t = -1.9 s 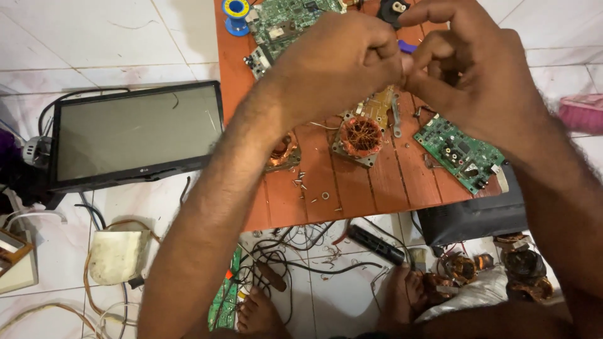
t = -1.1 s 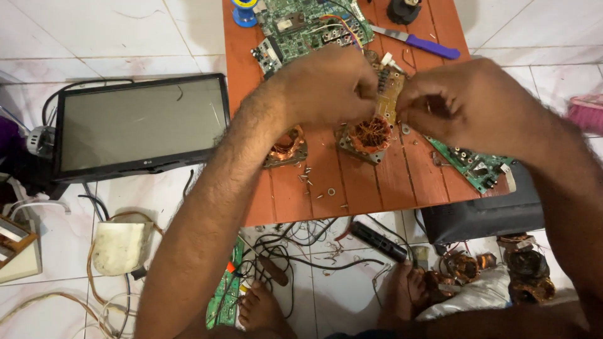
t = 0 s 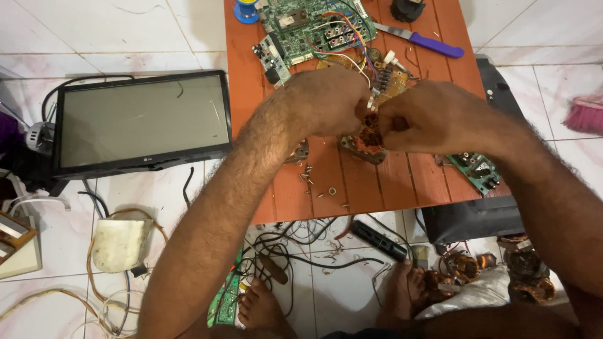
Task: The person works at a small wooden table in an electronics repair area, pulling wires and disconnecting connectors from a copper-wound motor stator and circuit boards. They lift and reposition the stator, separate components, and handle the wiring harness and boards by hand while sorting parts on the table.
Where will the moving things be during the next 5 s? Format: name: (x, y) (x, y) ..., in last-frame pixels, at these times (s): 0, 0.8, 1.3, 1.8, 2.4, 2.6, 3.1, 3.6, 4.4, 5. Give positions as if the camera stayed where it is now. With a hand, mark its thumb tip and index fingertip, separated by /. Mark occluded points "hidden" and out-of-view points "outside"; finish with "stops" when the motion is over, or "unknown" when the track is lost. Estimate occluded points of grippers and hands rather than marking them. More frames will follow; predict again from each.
thin copper wire strand: (374, 121) (390, 120) (393, 116) (387, 115) (377, 120) (376, 120) (376, 119) (377, 119) (375, 119) (373, 126)
left hand: (342, 123)/(349, 122) (366, 124)/(360, 133) (379, 124)/(371, 127) (359, 108)/(350, 120) (353, 115)/(337, 124) (354, 118)/(335, 125) (353, 116)/(337, 124) (357, 119)/(339, 126) (352, 116)/(337, 126) (346, 130)/(346, 129)
right hand: (396, 143)/(402, 145) (411, 123)/(414, 130) (416, 119)/(414, 124) (412, 126)/(411, 124) (405, 138)/(404, 132) (406, 137)/(402, 133) (401, 136)/(398, 132) (400, 137)/(394, 133) (391, 131)/(391, 135) (390, 134)/(389, 135)

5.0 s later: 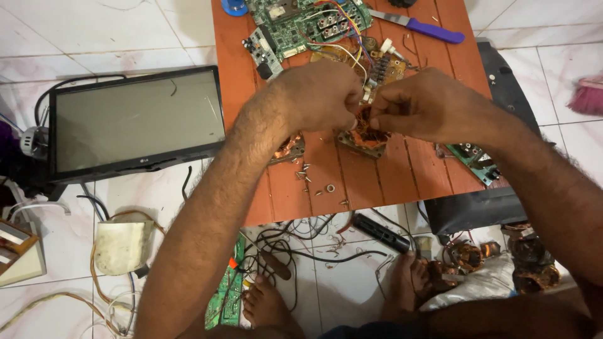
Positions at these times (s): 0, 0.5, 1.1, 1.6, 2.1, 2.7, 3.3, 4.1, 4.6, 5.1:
thin copper wire strand: (367, 118) (366, 113) (367, 114) (370, 117) (369, 113) (362, 118) (359, 120) (326, 72) (354, 52) (387, 62)
left hand: (339, 123)/(340, 122) (350, 121)/(350, 127) (345, 120)/(347, 117) (347, 116)/(339, 116) (347, 114)/(348, 119) (345, 122)/(347, 124) (343, 125)/(331, 122) (291, 4)/(269, 28) outside (362, 118)/(357, 119)
right hand: (385, 125)/(384, 127) (373, 118)/(369, 120) (385, 122)/(379, 117) (390, 129)/(389, 126) (389, 129)/(387, 127) (374, 127)/(371, 120) (381, 128)/(367, 119) (343, 110)/(333, 104) (382, 33)/(357, 50) outside/(404, 0)

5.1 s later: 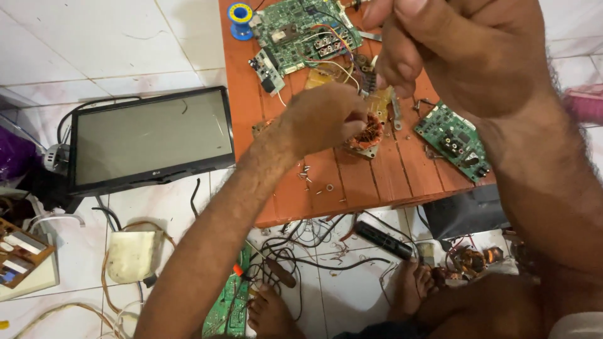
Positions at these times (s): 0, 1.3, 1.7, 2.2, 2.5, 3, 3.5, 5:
thin copper wire strand: (371, 71) (417, 71) (423, 69) (406, 47) (406, 46) (407, 46) (421, 73) (384, 95)
left hand: (355, 124)/(351, 125) (332, 110)/(334, 98) (342, 114)/(333, 115) (348, 111)/(349, 108) (353, 142)/(332, 108) (381, 142)/(343, 112) (366, 159)/(355, 113) (371, 153)/(369, 132)
right hand: outside/(376, 18) outside outside outside unknown

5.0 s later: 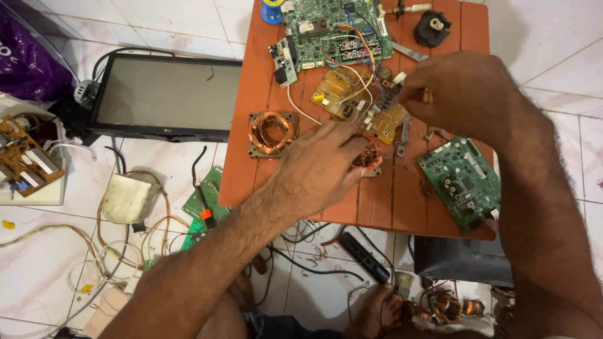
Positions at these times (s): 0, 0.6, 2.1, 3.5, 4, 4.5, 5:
thin copper wire strand: (389, 113) (382, 127) (381, 129) (371, 127) (384, 111) (369, 116) (443, 109)
left hand: (356, 167)/(360, 145) (357, 167)/(360, 143) (358, 168)/(358, 145) (364, 161)/(362, 157) (373, 161)/(369, 158) (354, 115)/(355, 111) (368, 176)/(356, 119)
right hand: (420, 102)/(410, 100) (406, 120)/(401, 119) (402, 125)/(396, 125) (383, 138)/(387, 137) (418, 125)/(399, 106) (412, 134)/(398, 149) (536, 19)/(522, 36)

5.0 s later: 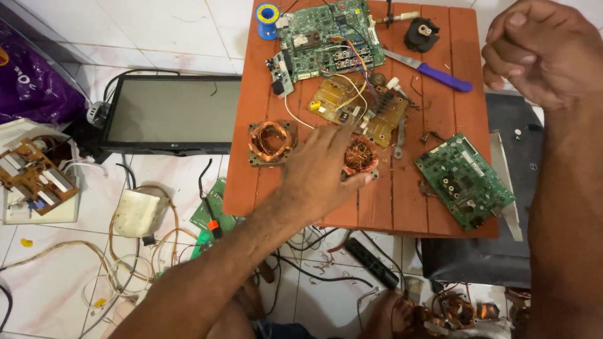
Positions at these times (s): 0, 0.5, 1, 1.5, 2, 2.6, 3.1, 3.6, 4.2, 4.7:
thin copper wire strand: (433, 108) (446, 117) (435, 122) (436, 118) (431, 120) (434, 122) (436, 122) (426, 108) (397, 123) (393, 127)
left hand: (365, 178)/(350, 122) (366, 180)/(353, 129) (360, 176)/(359, 134) (367, 174)/(353, 132) (366, 174)/(347, 126) (373, 175)/(353, 129) (374, 179)/(345, 130) (359, 173)/(350, 123) (353, 179)/(354, 128) (362, 181)/(359, 137)
right hand: (514, 17)/(502, 34) (502, 36)/(495, 47) (487, 45)/(482, 52) (507, 17)/(501, 30) (496, 16)/(492, 30) (484, 27)/(477, 39) (475, 43)/(471, 43) (461, 89)/(453, 90) (421, 118)/(416, 110) (433, 92)/(436, 100)

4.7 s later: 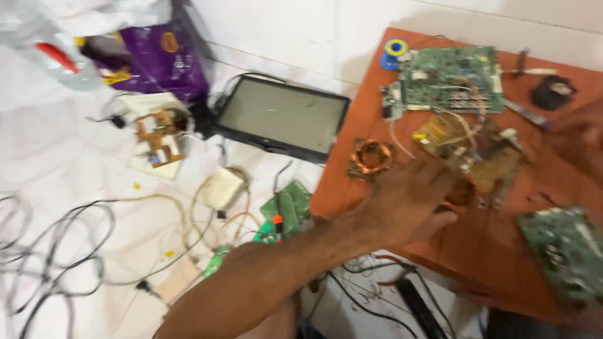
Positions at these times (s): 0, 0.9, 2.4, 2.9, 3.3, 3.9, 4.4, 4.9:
copper-wound motor stator with laced wires: (455, 193) (454, 195) (453, 198) (451, 198) (454, 197) (463, 196) (480, 192) (443, 188)
thin copper wire strand: (494, 169) (484, 173) (486, 212) (486, 213) (488, 214) hidden hidden (459, 150)
left hand: (451, 214)/(461, 170) (443, 184)/(448, 176) (452, 187)/(459, 184) (452, 183)/(457, 183) (453, 189)/(458, 183) (463, 192)/(463, 189) (476, 186)/(472, 180) (460, 134)/(462, 135)
right hand: (545, 144)/(546, 153) (507, 174)/(516, 175) (492, 182)/(470, 178) (492, 179)/(478, 178) (493, 180)/(482, 179) (491, 179)/(476, 178) (492, 176)/(477, 173) (497, 168)/(470, 158)

